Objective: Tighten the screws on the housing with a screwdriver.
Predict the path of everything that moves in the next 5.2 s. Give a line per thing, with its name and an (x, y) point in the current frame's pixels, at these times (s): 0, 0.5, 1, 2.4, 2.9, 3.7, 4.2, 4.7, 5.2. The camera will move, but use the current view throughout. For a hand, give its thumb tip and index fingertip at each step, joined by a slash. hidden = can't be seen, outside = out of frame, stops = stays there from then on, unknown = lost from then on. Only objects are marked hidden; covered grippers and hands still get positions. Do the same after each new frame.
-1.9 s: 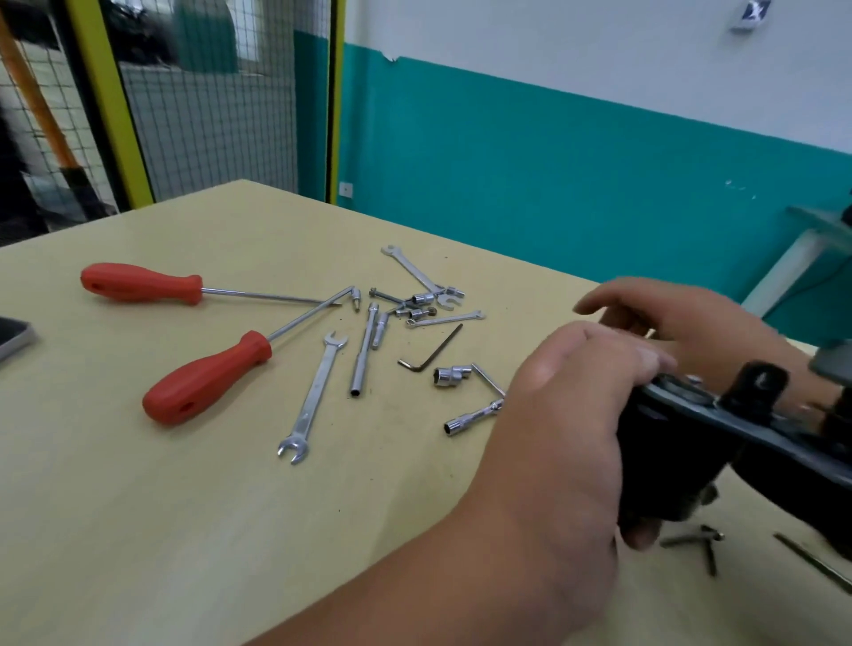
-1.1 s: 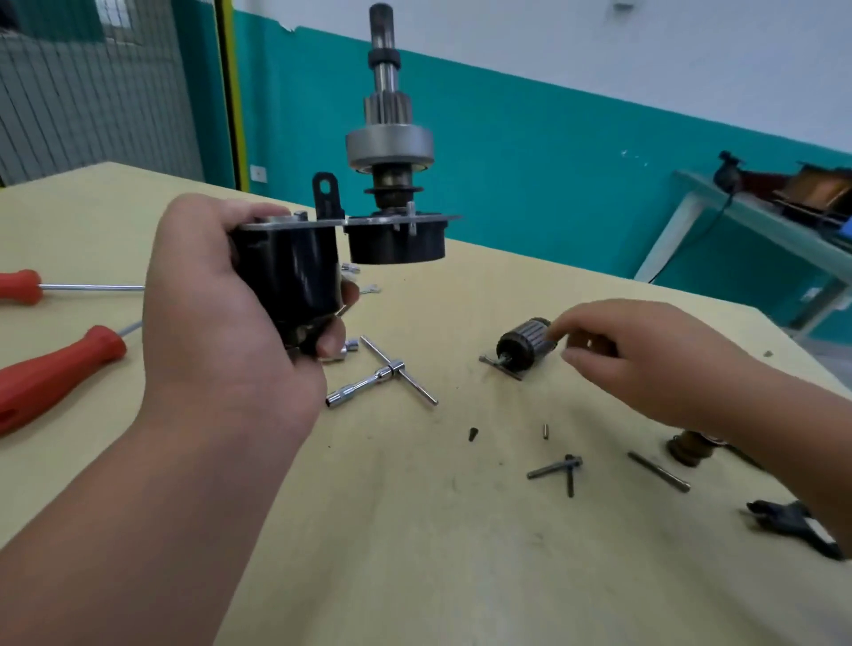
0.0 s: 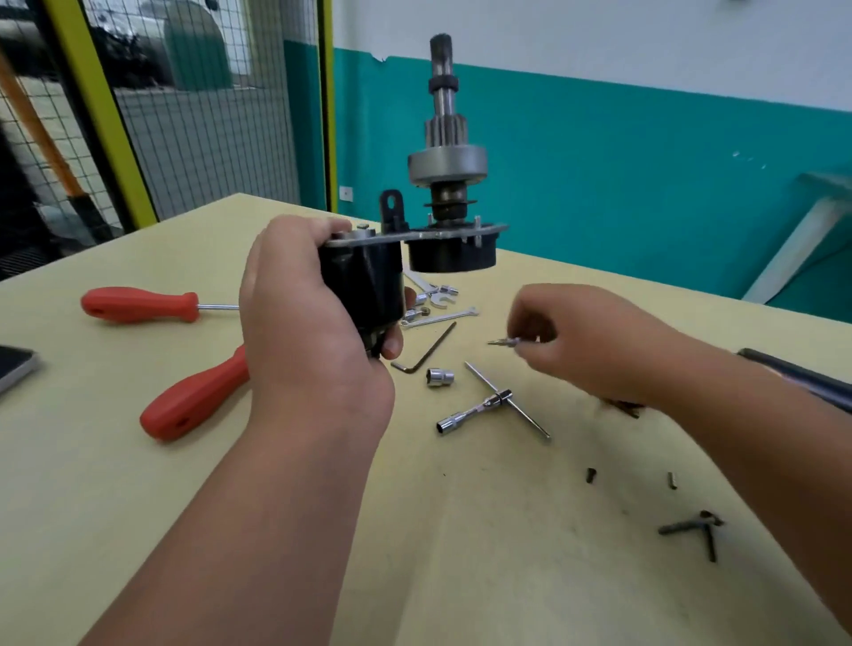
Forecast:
starter motor housing with pinion shaft: (415, 237) (696, 482) (744, 554) outside outside hidden hidden hidden hidden
small chrome bit socket: (513, 342) outside outside outside (784, 482) hidden hidden (773, 498) (773, 498)
left hand: (335, 230)/(355, 226) (629, 410)/(649, 416) (689, 474)/(705, 471) outside/(762, 587) (781, 610)/(822, 593) unknown
right hand: (508, 343)/(512, 342) outside outside outside (752, 469)/(740, 468) unknown

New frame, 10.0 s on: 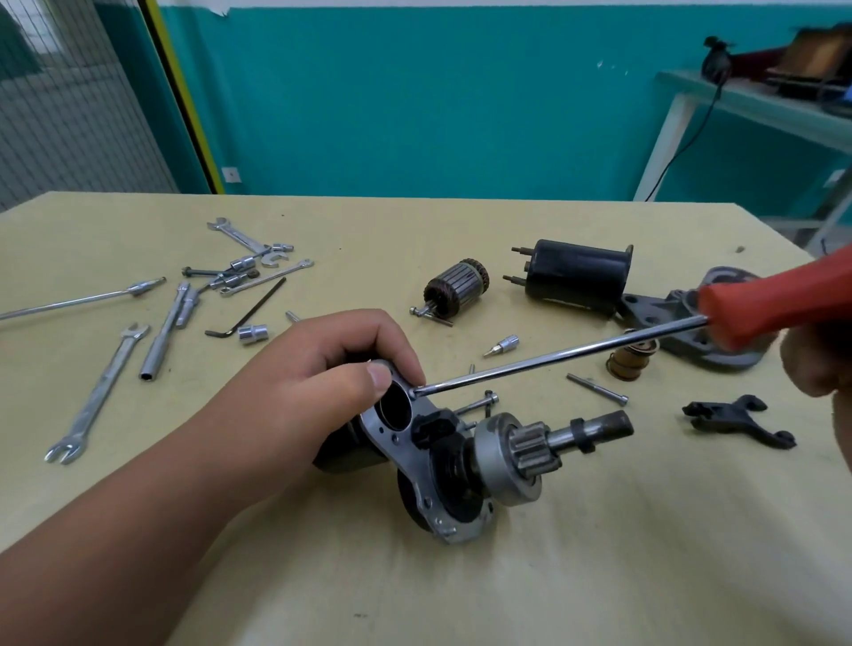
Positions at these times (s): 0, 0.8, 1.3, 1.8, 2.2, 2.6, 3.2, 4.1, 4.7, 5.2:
red-handled screwdriver: hidden hidden hidden hidden hidden (629, 305) (623, 313) (626, 316) (626, 306) (637, 320)

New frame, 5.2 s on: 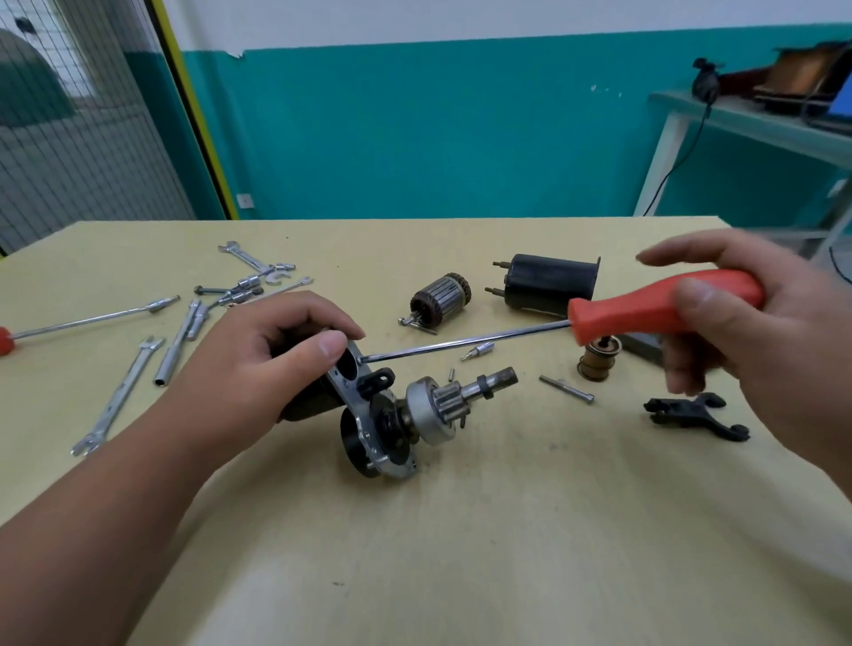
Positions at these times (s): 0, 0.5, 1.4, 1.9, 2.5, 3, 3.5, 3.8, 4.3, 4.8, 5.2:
red-handled screwdriver: (579, 321) (581, 324) (580, 319) (580, 322) (581, 320) (586, 315) (599, 309) (597, 310) (600, 322) (594, 311) (596, 314)
left hand: (334, 335)/(358, 337) (332, 337)/(362, 336) (333, 334)/(362, 337) (334, 337)/(360, 341) (334, 337)/(360, 341) (332, 343)/(359, 338) (335, 351)/(359, 340) stops
right hand: (696, 264)/(648, 240) (696, 267)/(643, 264) (692, 269)/(660, 229) (692, 269)/(658, 245) (706, 257)/(660, 233) (717, 253)/(695, 216) (723, 254)/(710, 209) (716, 255)/(696, 216) (727, 247)/(677, 241) (699, 280)/(679, 211) (719, 260)/(696, 212)

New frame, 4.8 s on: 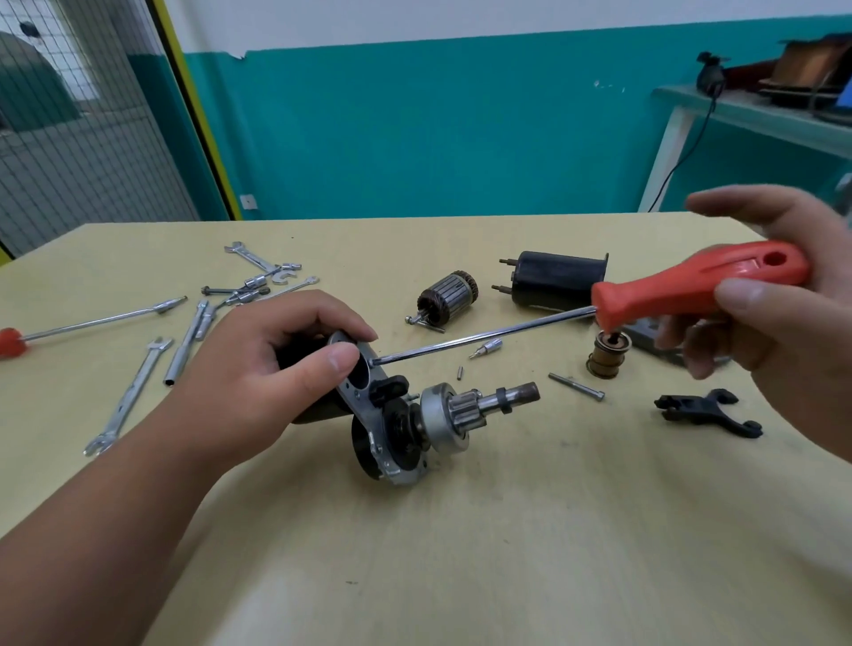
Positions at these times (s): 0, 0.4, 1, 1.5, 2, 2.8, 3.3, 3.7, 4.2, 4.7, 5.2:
right hand: (714, 274)/(690, 205) (733, 253)/(708, 206) (739, 257)/(715, 199) (731, 258)/(731, 184) (716, 266)/(713, 199) (725, 265)/(700, 218) (733, 251)/(701, 220) (720, 266)/(706, 207) (744, 251)/(706, 220) (729, 264)/(689, 229) (723, 263)/(700, 209)

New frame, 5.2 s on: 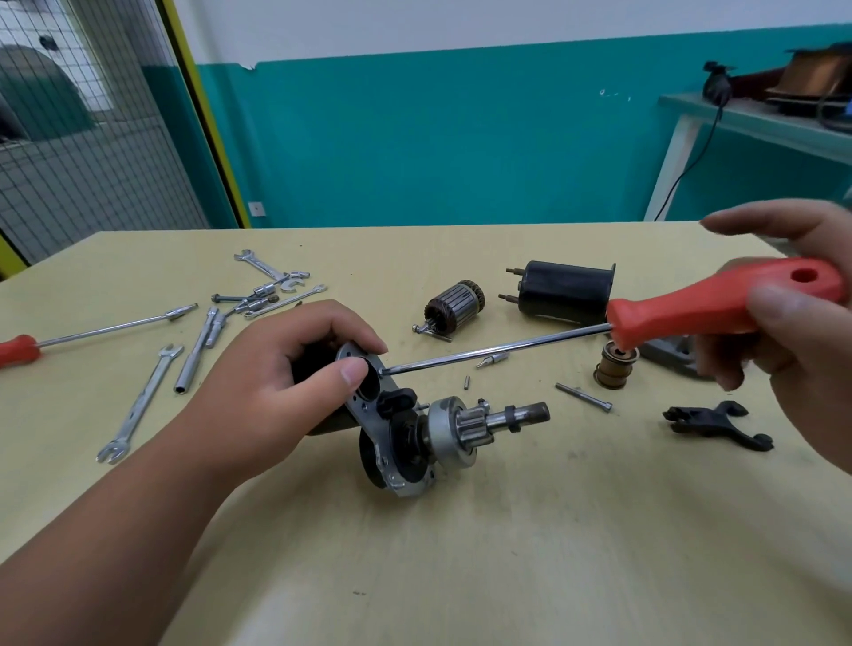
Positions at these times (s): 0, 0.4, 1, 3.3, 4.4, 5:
right hand: (732, 276)/(708, 221) (727, 278)/(712, 221) (720, 282)/(696, 227) (761, 260)/(727, 206) (732, 278)/(711, 219) (724, 286)/(703, 207)

